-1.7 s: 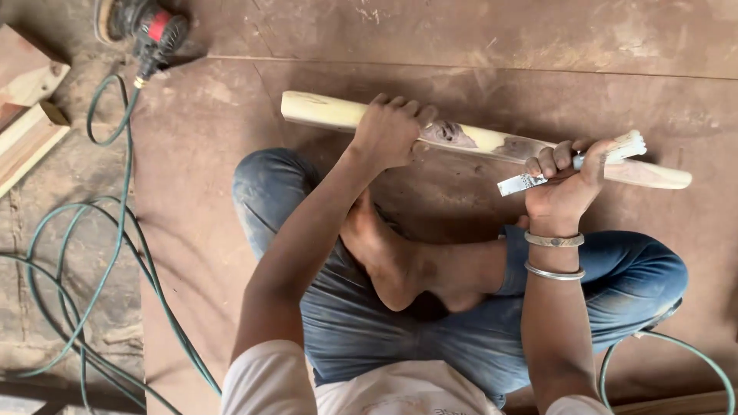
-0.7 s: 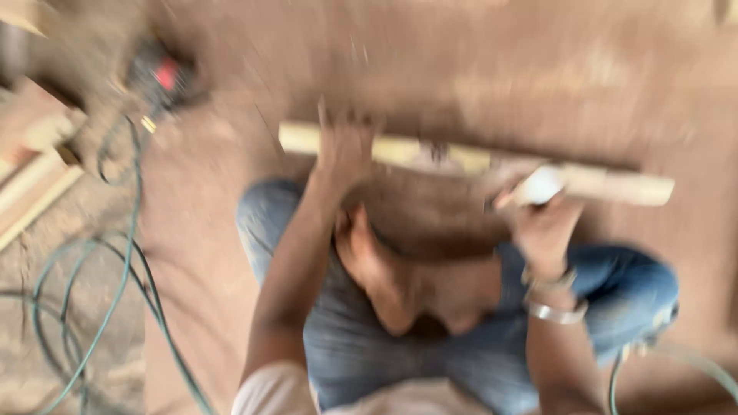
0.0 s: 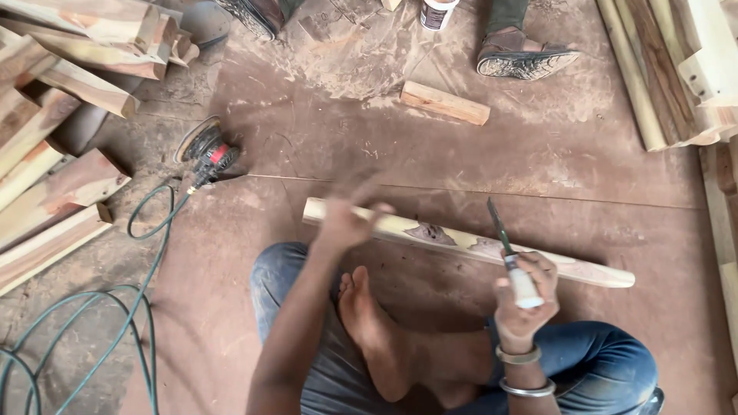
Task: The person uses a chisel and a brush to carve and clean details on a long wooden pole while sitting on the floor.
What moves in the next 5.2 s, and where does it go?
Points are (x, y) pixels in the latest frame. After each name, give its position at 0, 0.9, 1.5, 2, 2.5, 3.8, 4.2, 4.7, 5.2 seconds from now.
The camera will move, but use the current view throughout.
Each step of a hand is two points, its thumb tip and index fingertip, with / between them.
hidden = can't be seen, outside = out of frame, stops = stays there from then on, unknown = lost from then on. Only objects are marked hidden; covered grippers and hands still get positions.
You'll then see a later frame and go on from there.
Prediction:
long wooden pole: (468, 243) (468, 243) (478, 236) (474, 233) (474, 235) (465, 235) (458, 234) (452, 234) (451, 241)
chisel with white handle: (511, 257) (497, 260) (464, 252) (453, 248) (453, 250) (458, 270) (453, 274) (430, 279) (447, 285)
left hand: (387, 213)/(384, 183) (399, 231)/(400, 207) (413, 230)/(431, 216) (413, 232)/(429, 214) (412, 235)/(428, 217) (404, 250)/(402, 217) (403, 250)/(395, 228) (403, 252)/(395, 232) (403, 259)/(395, 239)
right hand: (495, 278)/(514, 265) (481, 276)/(495, 264) (452, 263)/(462, 249) (443, 266)/(446, 251) (439, 272)/(447, 251) (459, 286)/(462, 260) (455, 289)/(456, 263) (430, 287)/(429, 269) (447, 300)/(451, 276)

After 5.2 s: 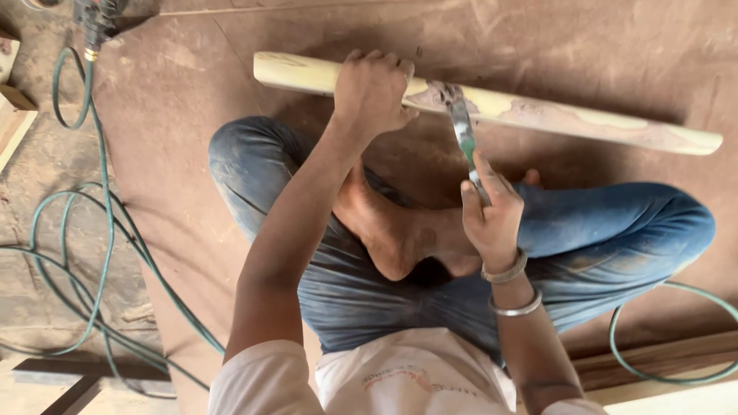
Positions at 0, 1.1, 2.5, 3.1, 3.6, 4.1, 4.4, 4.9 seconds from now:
long wooden pole: (489, 105) (493, 110) (504, 119) (491, 126) (487, 127) (476, 127) stops
chisel with white handle: (470, 161) (454, 152) (498, 181) (482, 184) (468, 169) (494, 138) (489, 142) (491, 164)
left hand: (410, 110)/(397, 80) (411, 115)/(402, 86) (448, 78)/(439, 78) (395, 129)/(401, 114) (389, 137)/(394, 114) (385, 137)/(391, 126) (385, 134)/(391, 125) (394, 136)/(399, 124)
right hand: (469, 181)/(479, 150) (437, 196)/(459, 156) (479, 198)/(505, 166) (476, 212)/(490, 180) (472, 199)/(473, 167) (507, 154)/(502, 140) (495, 157)/(495, 145) (492, 176)/(496, 157)

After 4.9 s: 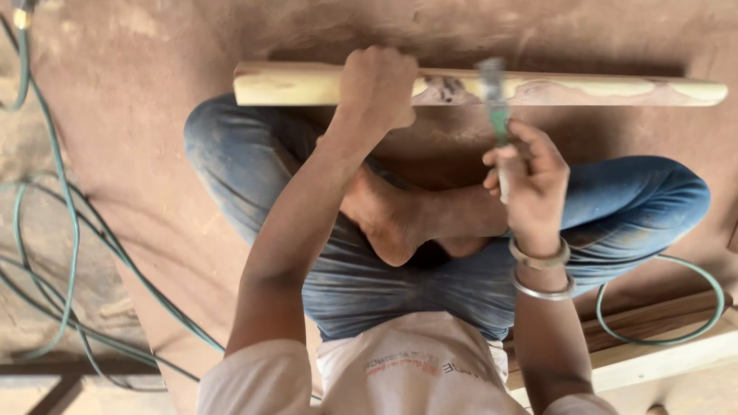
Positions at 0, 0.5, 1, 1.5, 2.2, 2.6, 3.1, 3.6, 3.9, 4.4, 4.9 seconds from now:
long wooden pole: (479, 88) (485, 82) (484, 82) (489, 61) (487, 61) (481, 59) (476, 62) (484, 60) (498, 65) (496, 54) (493, 52)
chisel with white handle: (500, 133) (461, 150) (470, 142) (453, 127) (468, 128) (495, 123) (482, 122) (657, 46) (526, 118) (511, 114) (511, 98)
left hand: (389, 103)/(394, 88) (395, 92)/(392, 71) (398, 93)/(383, 73) (401, 88)/(385, 67) (401, 88)/(384, 67) (397, 88)/(381, 69) (398, 90)/(379, 71) (397, 81)/(386, 64) (435, 84)/(430, 45) (442, 31)/(441, 38) (434, 40)/(445, 41)
right hand: (502, 146)/(505, 124) (476, 171)/(464, 142) (491, 151)/(470, 143) (467, 154)/(463, 146) (491, 137)/(467, 122) (524, 127)/(496, 116) (500, 129)/(483, 113) (606, 96)/(612, 90) (531, 133)/(525, 111) (517, 132)/(511, 113) (519, 116)/(511, 98)

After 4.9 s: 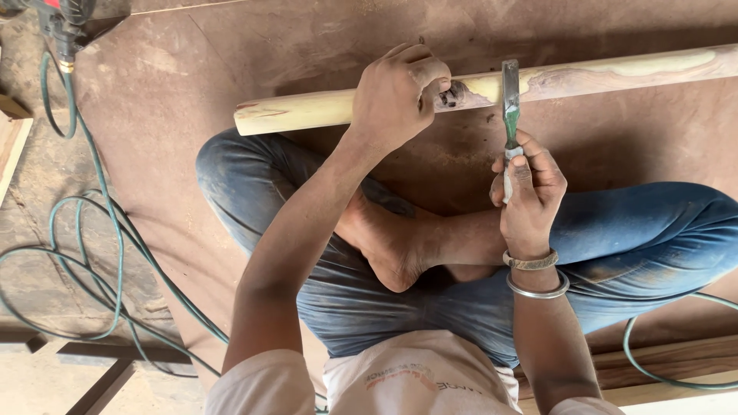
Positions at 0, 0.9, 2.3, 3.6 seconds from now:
long wooden pole: (490, 89) (484, 95) (483, 99) (476, 102)
chisel with white handle: (511, 134) (459, 168) (460, 164) (471, 136)
left hand: (432, 76)/(441, 78) (415, 82)/(401, 58) (400, 118)/(392, 92) (361, 112)/(365, 101)
right hand: (517, 153)/(511, 132) (481, 180)/(455, 162) (482, 174)/(464, 161) (491, 171)/(465, 128)

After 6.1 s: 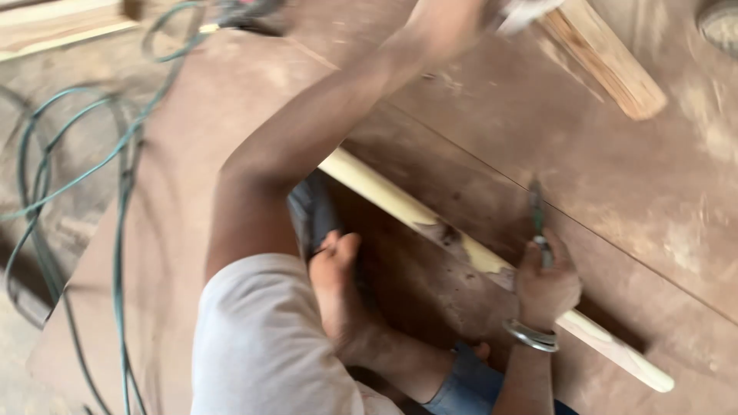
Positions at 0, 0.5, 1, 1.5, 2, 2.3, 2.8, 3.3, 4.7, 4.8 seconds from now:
chisel with white handle: (539, 231) (542, 177) (563, 203) (534, 188) (549, 182) stops
white plastic cup of brown powder: (525, 14) (298, 85) (354, 56) (419, 109) (445, 133) (437, 117) (438, 119) (451, 119) stops
left hand: (446, 16)/(451, 19) (305, 105)/(295, 104) (326, 72)/(317, 57) (384, 111)/(387, 92) (418, 141)/(417, 127) (419, 128)/(414, 109) (421, 128)/(414, 109) (440, 118)/(426, 100) (436, 125)/(429, 103) (438, 126)/(431, 102)
right hand: (536, 240)/(550, 227) (560, 175)/(575, 164) (575, 220)/(579, 231) (546, 192)/(548, 183) (448, 144)/(451, 133) (435, 128)/(441, 125) (450, 114)/(456, 112) (450, 121)/(453, 113) (460, 120)/(469, 114) (455, 120)/(465, 114)

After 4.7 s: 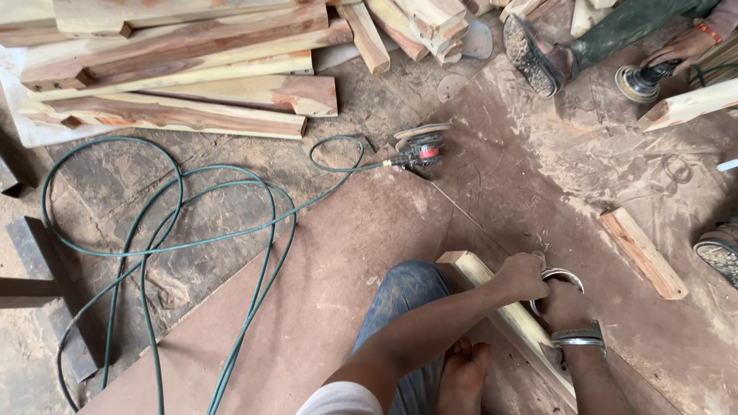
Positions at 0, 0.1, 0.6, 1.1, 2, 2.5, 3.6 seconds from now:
white plastic cup of brown powder: (558, 288) (558, 288) (559, 298) (549, 293) (550, 273) (534, 282) (534, 282)
left hand: (542, 286)/(538, 272) (543, 287)/(539, 272) (543, 306)/(536, 295) (537, 291)/(535, 280) (543, 288)/(542, 264) (435, 277)/(426, 247) (394, 300)/(389, 266)
right hand: (541, 294)/(545, 294) (539, 293)/(543, 293) (532, 303)/(539, 302) (526, 298)/(534, 294) (547, 289)/(548, 282) (534, 284)/(534, 280) (527, 279)/(527, 275)

